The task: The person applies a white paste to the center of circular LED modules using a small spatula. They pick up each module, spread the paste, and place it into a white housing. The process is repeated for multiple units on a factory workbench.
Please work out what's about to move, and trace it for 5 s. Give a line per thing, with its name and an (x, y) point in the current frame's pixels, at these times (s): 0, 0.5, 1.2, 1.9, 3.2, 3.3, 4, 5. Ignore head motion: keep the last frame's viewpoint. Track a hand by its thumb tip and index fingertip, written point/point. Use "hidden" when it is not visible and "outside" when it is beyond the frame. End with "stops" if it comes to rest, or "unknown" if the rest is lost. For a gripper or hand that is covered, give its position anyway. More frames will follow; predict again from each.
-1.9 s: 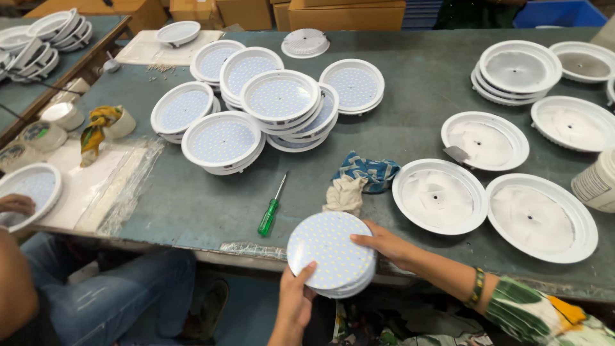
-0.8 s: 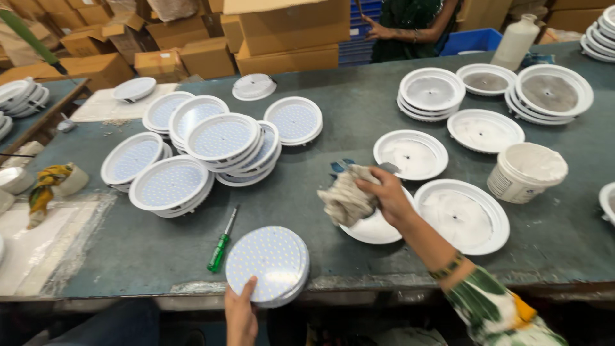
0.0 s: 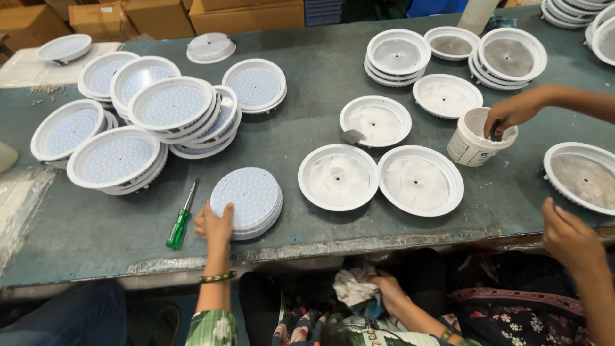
bunch of white and blue rags: (358, 290) (310, 287) hidden hidden hidden hidden hidden hidden
small metal spatula: (353, 136) (353, 136) (353, 136) (353, 136) (353, 136) (353, 136) hidden (352, 119)
round LED board with metal back: (245, 198) (248, 202) (256, 197) (253, 193) (247, 203) (250, 209) (213, 220) (215, 223)
left hand: (232, 208)/(211, 202) (236, 214)/(209, 204) (243, 205)/(216, 197) (243, 203)/(215, 194) (286, 221)/(261, 189) (279, 227)/(267, 198) (184, 240)/(195, 221) (189, 241)/(200, 225)
right hand: (366, 276)/(362, 270) (407, 244)/(408, 234) (479, 154)/(471, 144) (485, 142)/(472, 128) (553, 188)/(523, 162) (438, 233)/(429, 216) (337, 147)/(344, 131) (360, 124)/(354, 115)

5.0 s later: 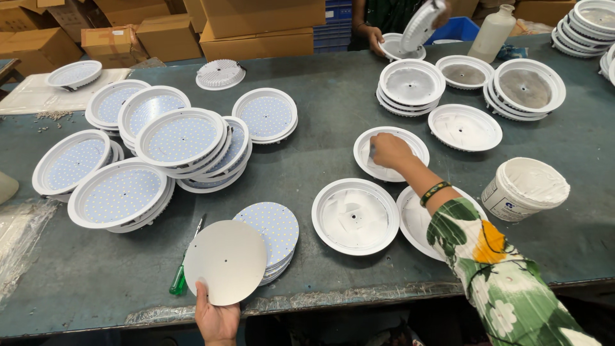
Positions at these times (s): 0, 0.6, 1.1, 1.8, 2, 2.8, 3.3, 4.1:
small metal spatula: (372, 151) (376, 157) (397, 154) (410, 262) (389, 261) (373, 278) (344, 304) (577, 183)
round LED board with metal back: (226, 261) (224, 262) (226, 268) (370, 279) (374, 289) (365, 298) (345, 284) (359, 297)
left hand: (197, 284)/(209, 264) (196, 284)/(209, 264) (195, 290)/(209, 266) (333, 281)/(360, 266) (339, 292)/(365, 274) (338, 301)/(366, 282) (316, 297)/(349, 281) (314, 290)/(339, 274)
right hand: (380, 156)/(373, 146) (381, 159)/(373, 159) (401, 152)/(396, 148) (427, 250)/(416, 236) (402, 274)/(399, 262) (374, 297)/(371, 284) (352, 330)/(345, 315) (585, 183)/(583, 175)

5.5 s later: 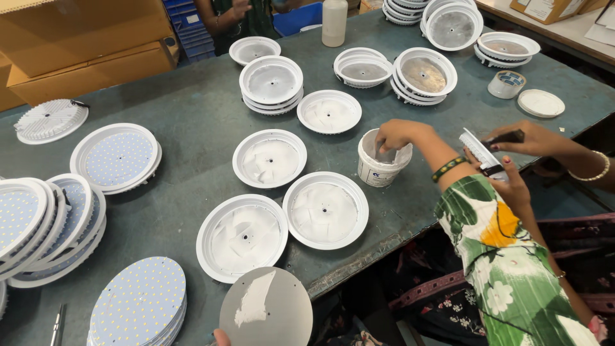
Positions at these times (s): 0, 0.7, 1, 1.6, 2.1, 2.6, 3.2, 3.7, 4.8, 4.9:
small metal spatula: (385, 153) (398, 123) (357, 160) (264, 299) (282, 290) (266, 304) (276, 281) (257, 305) outside outside
round LED board with metal back: (267, 312) (296, 295) (314, 272) (276, 299) (259, 314) (260, 325) (257, 336) (248, 330) (243, 326) (243, 325)
left hand: (224, 294)/(253, 277) (250, 291)/(278, 272) (269, 267)/(299, 249) (244, 310)/(271, 283) (222, 333)/(255, 293) (233, 345)/(240, 292) outside/(237, 291) (219, 337)/(225, 284) (189, 329)/(233, 291) (186, 331)/(231, 291)
right hand: (383, 152)/(379, 150) (407, 119)/(402, 117) (375, 156)/(368, 151) (284, 309)/(267, 301) (291, 301)/(278, 293) (285, 301)/(274, 294) (272, 282)/(267, 272) (252, 311)/(246, 300) outside outside

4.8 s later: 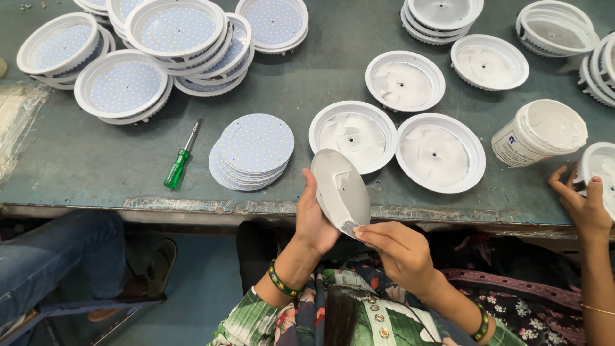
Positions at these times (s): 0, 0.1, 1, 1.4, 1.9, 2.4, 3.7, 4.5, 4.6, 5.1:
small metal spatula: (354, 230) (360, 225) (370, 191) (366, 198) (375, 186) (359, 186) (350, 189) (364, 195) (366, 200) (420, 195)
round LED board with metal back: (341, 191) (343, 191) (346, 188) (344, 178) (339, 178) (344, 180) (338, 180) (334, 176) (336, 174) (325, 149)
left hand: (304, 170)/(343, 163) (303, 170)/(342, 162) (308, 173)/(343, 165) (314, 174)/(332, 155) (303, 173)/(332, 159) (309, 175)/(341, 160) (304, 172)/(336, 159) (293, 169)/(325, 154) (295, 167)/(326, 150) (286, 138)/(312, 124)
right hand: (373, 238)/(363, 229) (380, 228)/(370, 220) (384, 201)/(374, 191) (375, 203)/(371, 195) (386, 194)/(374, 184) (378, 192)/(369, 183) (370, 195)/(359, 187) (382, 195)/(374, 188) (382, 200)/(375, 193) (429, 197)/(425, 189)

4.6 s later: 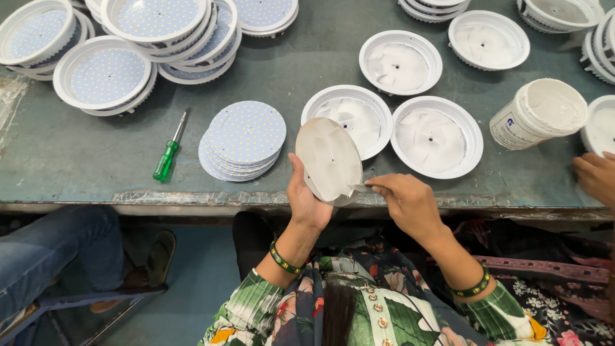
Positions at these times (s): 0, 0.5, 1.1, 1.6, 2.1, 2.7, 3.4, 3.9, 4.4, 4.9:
small metal spatula: (363, 187) (418, 182) (470, 179) (453, 173) (412, 166) (366, 153) (352, 143) (357, 159) (340, 173) (315, 194)
round LED board with metal back: (330, 161) (319, 136) (353, 119) (345, 124) stops
round LED board with metal back: (247, 132) (247, 132) (247, 132) (253, 133) (193, 131) (318, 176) (330, 184) (326, 181) (316, 181) (306, 181)
left hand: (290, 155)/(322, 138) (280, 125)/(307, 111) (379, 149)/(375, 124) (302, 149)/(277, 113) (185, 140)/(183, 115) (288, 184)/(305, 165) (317, 189)/(328, 162) (326, 185)/(326, 154) (310, 175)/(315, 146) (290, 174)/(311, 154)
right hand: (379, 187)/(372, 181) (427, 184)/(423, 176) (479, 180)/(477, 173) (463, 172)/(459, 165) (427, 167)/(425, 158) (381, 161)/(379, 151) (362, 154)/(358, 141) (353, 159)/(351, 149) (338, 173)/(335, 163) (332, 201)/(322, 194)

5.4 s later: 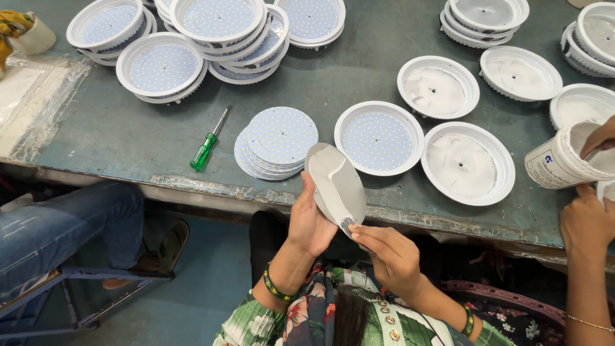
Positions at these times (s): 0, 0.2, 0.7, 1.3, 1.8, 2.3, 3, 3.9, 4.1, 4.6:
small metal spatula: (350, 227) (354, 231) (360, 162) (369, 162) (369, 183) (372, 194) (376, 151) (376, 206) (368, 181) (379, 181)
round LED board with metal back: (336, 186) (332, 184) (346, 188) (348, 187) (345, 187) (350, 171) (362, 181) (353, 176) (359, 179) (354, 183)
left hand: (302, 174)/(336, 162) (293, 169)/(329, 157) (313, 178)/(346, 171) (313, 177)/(348, 169) (312, 177)/(347, 169) (327, 174)/(337, 148) (332, 176)/(360, 164) (328, 173)/(351, 157) (334, 177)/(351, 158) (327, 179)/(355, 167)
right hand: (363, 242)/(357, 232) (372, 247)/(365, 238) (378, 176)/(371, 163) (388, 172)/(378, 162) (387, 195)/(377, 186) (382, 204)/(377, 193) (395, 162)/(388, 154) (389, 215)/(381, 203) (386, 192)/(380, 181) (392, 188)/(388, 179)

